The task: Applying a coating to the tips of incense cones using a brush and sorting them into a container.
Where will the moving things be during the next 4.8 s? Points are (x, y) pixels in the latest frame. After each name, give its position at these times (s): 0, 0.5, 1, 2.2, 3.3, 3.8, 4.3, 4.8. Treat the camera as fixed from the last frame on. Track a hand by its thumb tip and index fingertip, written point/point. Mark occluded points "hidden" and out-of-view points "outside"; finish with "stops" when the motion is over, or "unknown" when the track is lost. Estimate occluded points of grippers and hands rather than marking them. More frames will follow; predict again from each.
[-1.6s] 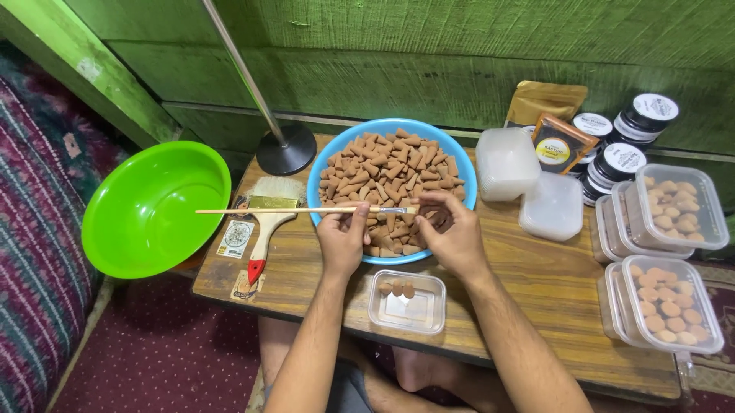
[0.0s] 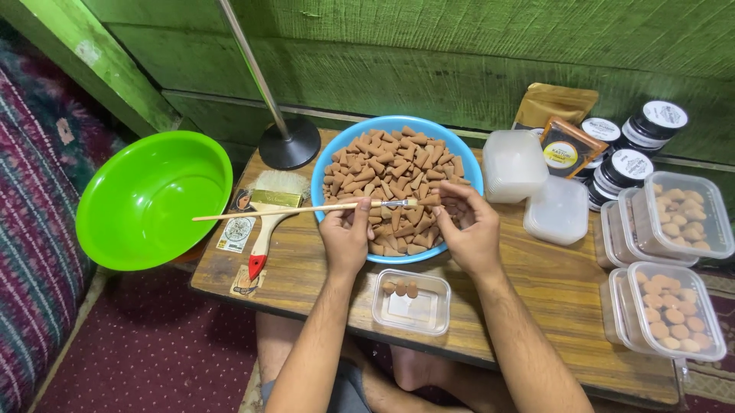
thin wooden paintbrush: (305, 209) (305, 211) (303, 209) (304, 209) (304, 210) (309, 207) (301, 213) (293, 267)
brown incense cone: (432, 201) (431, 200) (423, 203) (428, 201) (426, 202) (424, 209) (423, 204) (427, 284)
left hand: (364, 201)/(371, 198) (366, 200)/(371, 198) (366, 201)/(370, 200) (366, 201)/(371, 198) (364, 200)/(368, 198) (370, 201)/(374, 199) (366, 202)/(369, 198) (353, 240)/(355, 236)
right hand: (435, 210)/(440, 183) (436, 208)/(438, 190) (423, 212)/(425, 196) (430, 212)/(433, 194) (427, 211)/(432, 196) (424, 216)/(429, 188) (427, 212)/(440, 189) (439, 294)/(424, 289)

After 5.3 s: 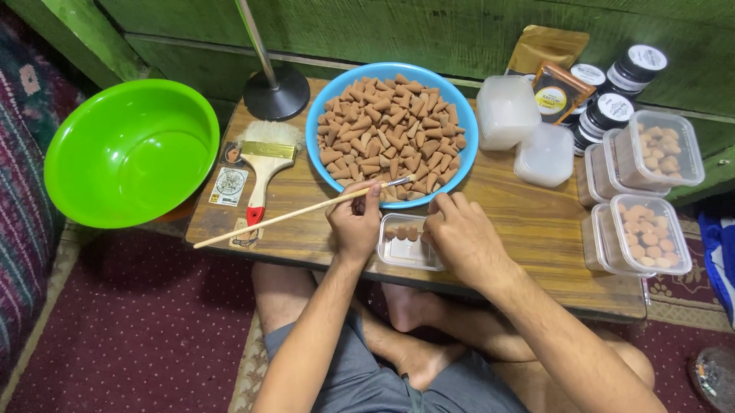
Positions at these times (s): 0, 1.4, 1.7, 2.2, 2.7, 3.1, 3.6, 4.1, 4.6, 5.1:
thin wooden paintbrush: (305, 209) (290, 169) (285, 154) (282, 156) (295, 144) (303, 141) (303, 143) (309, 144) stops
brown incense cone: hidden hidden hidden (425, 107) (432, 145) (432, 145) (437, 143) stops
left hand: (375, 184)/(375, 180) (363, 142)/(363, 141) (358, 129)/(357, 126) (353, 129)/(354, 127) (371, 132)/(373, 129) (377, 136)/(381, 132) (374, 137)/(378, 137) stops
right hand: (430, 235)/(437, 237) (463, 166)/(464, 158) (431, 123)/(430, 116) (431, 116)/(428, 101) (436, 158)/(440, 135) (440, 153)/(454, 123) (443, 152)/(446, 135) stops

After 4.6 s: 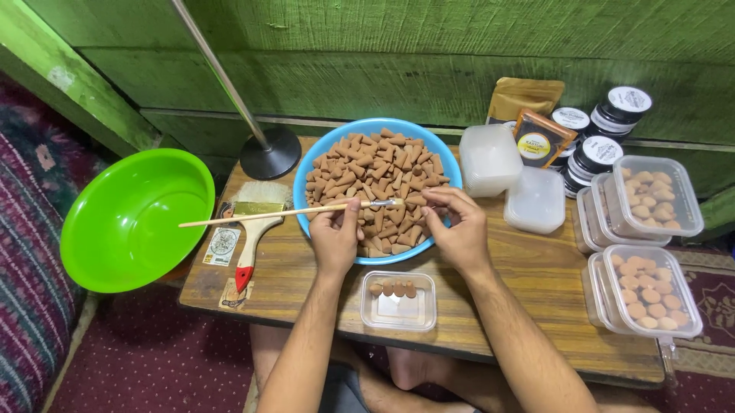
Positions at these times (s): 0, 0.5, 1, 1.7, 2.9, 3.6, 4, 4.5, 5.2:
right hand: (421, 209)/(422, 192) (423, 210)/(423, 193) (423, 210)/(424, 195) (412, 220)/(414, 197) (411, 220)/(415, 196) (423, 210)/(423, 193) (418, 211)/(416, 200) (415, 217)/(412, 203) (420, 213)/(421, 198)

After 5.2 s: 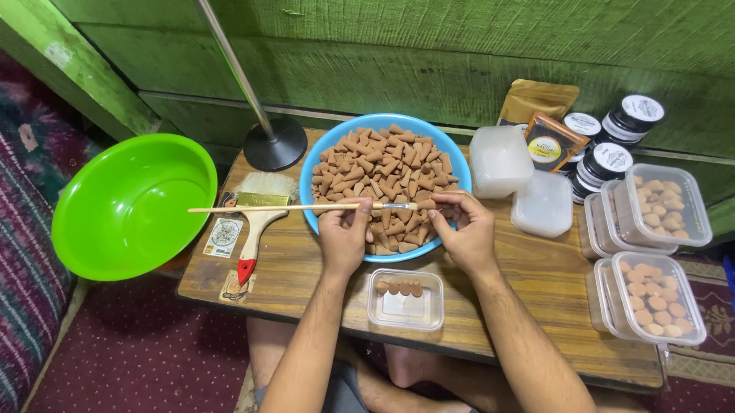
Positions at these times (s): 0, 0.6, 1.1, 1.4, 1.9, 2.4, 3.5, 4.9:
right hand: (430, 213)/(433, 198) (427, 217)/(435, 185) (425, 218)/(437, 185) (426, 215)/(439, 186) (430, 213)/(441, 183) (423, 210)/(427, 205) (434, 206)/(434, 193) (430, 206)/(428, 208)

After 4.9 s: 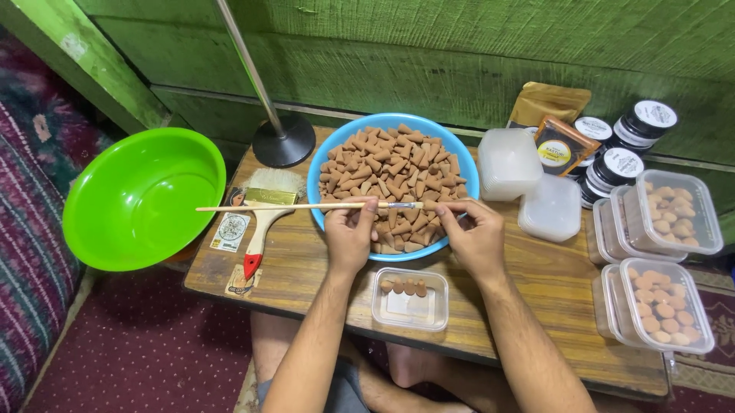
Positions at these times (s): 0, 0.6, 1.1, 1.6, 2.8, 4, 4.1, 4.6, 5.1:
thin wooden paintbrush: (310, 206) (312, 205) (308, 205) (312, 204) (312, 207) (303, 205) (301, 207) (304, 205) (295, 225)
right hand: (438, 207)/(437, 208) (433, 215)/(432, 205) (444, 215)/(444, 205) (427, 222)/(430, 208) (440, 211)/(440, 196) (437, 212)/(440, 193) (445, 207)/(447, 192) (441, 211)/(444, 195) (444, 214)/(434, 200)

